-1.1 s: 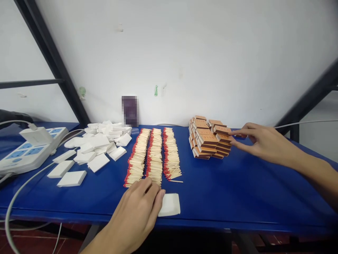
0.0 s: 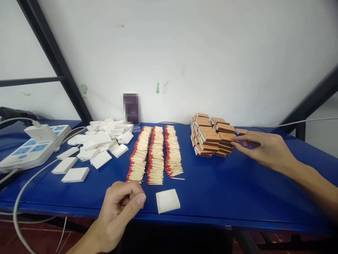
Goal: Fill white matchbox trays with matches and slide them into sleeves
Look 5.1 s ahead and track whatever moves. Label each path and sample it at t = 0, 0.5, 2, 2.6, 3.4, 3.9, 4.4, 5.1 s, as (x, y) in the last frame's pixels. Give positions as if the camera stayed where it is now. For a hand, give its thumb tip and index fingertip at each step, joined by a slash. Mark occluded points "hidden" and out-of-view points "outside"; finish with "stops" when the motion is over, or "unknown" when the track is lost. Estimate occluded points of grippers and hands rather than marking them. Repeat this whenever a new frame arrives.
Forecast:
orange matchbox sleeve: (228, 137) (225, 137) (218, 169) stops
left hand: (140, 192)/(133, 211) (142, 193)/(119, 207) (162, 213)/(164, 194) (156, 214)/(164, 197) (146, 213)/(161, 199) (158, 236)/(177, 253) (155, 230)/outside (157, 201)/(167, 198)
right hand: (234, 142)/(231, 140) (233, 142)/(229, 140) (206, 189)/(211, 195) (180, 177)/(178, 177) (181, 177)/(177, 180) stops

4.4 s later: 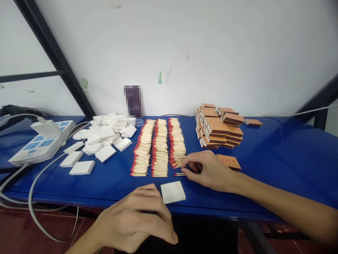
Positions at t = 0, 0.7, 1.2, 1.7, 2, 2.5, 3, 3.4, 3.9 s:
white matchbox tray: (173, 192) (173, 193) (173, 192) (174, 193) (174, 193) (174, 194) (176, 198) stops
left hand: (160, 221)/(181, 251) (162, 193)/(172, 190) (166, 197)/(173, 191) (167, 199)/(173, 193) (168, 204)/(175, 192) (168, 203)/(175, 193) (168, 206)/(177, 196) stops
right hand: (184, 170)/(183, 173) (185, 169)/(182, 172) (184, 168)/(180, 171) (182, 167)/(179, 170) (182, 169)/(181, 172) (181, 176)/(185, 177) (185, 166)/(183, 170) (185, 164)/(179, 168) (182, 165)/(179, 168)

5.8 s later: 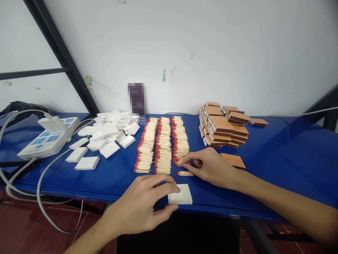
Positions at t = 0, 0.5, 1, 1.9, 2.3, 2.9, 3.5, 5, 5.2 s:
right hand: (184, 164)/(181, 167) (184, 165)/(183, 168) (184, 169)/(187, 170) (182, 170)/(189, 171) (182, 168)/(190, 171) (185, 165)/(186, 170) (185, 161)/(184, 165) (184, 166)/(186, 171) (185, 166)/(187, 171)

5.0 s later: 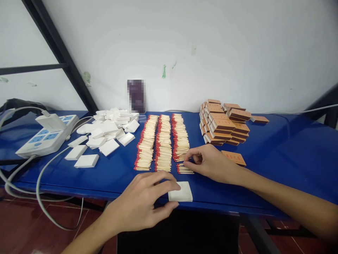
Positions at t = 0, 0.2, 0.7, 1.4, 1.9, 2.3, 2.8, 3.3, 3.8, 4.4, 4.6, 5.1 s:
right hand: (185, 163)/(186, 168) (186, 164)/(187, 169) (187, 165)/(189, 170) (187, 162)/(185, 167) (186, 162)/(185, 169) (184, 163)/(181, 167) (184, 163)/(178, 165) (186, 164)/(181, 168) (188, 166)/(184, 169) (184, 170)/(184, 172) (184, 170)/(185, 173) (187, 170)/(184, 175)

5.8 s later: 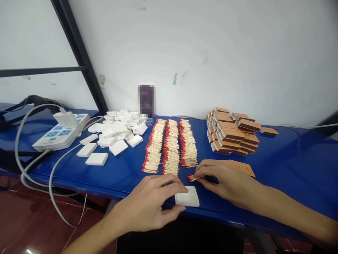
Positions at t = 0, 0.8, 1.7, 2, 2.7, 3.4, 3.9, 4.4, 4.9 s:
white matchbox tray: (187, 196) (187, 196) (184, 191) stops
bunch of red-tipped matches: (194, 179) (194, 177) (186, 191) (184, 192) (181, 192) (183, 194) (182, 194) (183, 194) (186, 195)
left hand: (181, 206)/(189, 195) (181, 207)/(188, 196) (178, 201)/(186, 170) (179, 200)/(185, 176) (181, 200)/(184, 192) (181, 199)/(183, 190) (181, 199)/(184, 192) (181, 198)/(182, 191) (180, 200)/(180, 197)
right hand: (199, 176)/(193, 182) (201, 175)/(197, 179) (194, 193)/(187, 197) (188, 190)/(184, 197) (190, 196)/(183, 204) (194, 195)/(193, 203) (198, 198)/(184, 202) (195, 199)/(187, 201) (198, 172)/(192, 173)

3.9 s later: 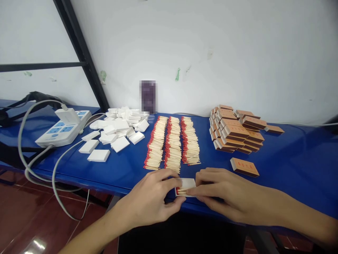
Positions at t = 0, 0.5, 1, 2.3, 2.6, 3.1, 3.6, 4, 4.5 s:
right hand: (200, 195)/(186, 199) (198, 197)/(190, 197) (201, 169)/(194, 170) (196, 165)/(192, 168) (198, 166)/(197, 169) (197, 156)/(195, 159) (196, 157)/(194, 159) (197, 160)/(196, 164) (201, 169)/(198, 173)

